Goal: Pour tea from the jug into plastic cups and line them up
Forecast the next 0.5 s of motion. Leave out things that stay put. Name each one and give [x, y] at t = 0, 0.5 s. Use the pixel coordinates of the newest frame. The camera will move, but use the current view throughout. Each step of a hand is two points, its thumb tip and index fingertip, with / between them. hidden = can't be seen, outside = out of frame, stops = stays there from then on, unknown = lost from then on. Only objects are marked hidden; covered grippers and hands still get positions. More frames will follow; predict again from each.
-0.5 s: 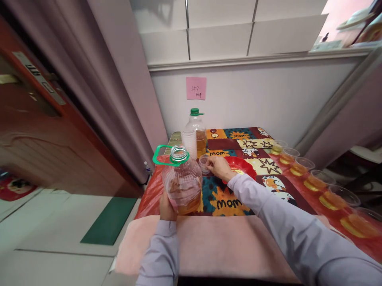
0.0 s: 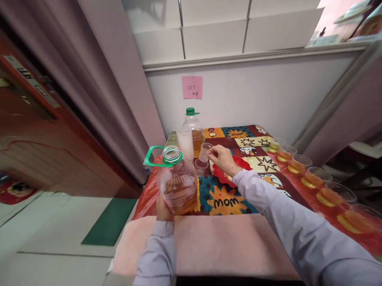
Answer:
clear plastic cup: [205, 153] [232, 164]
right hand: [209, 154]/[208, 155] [235, 167]/[233, 167]

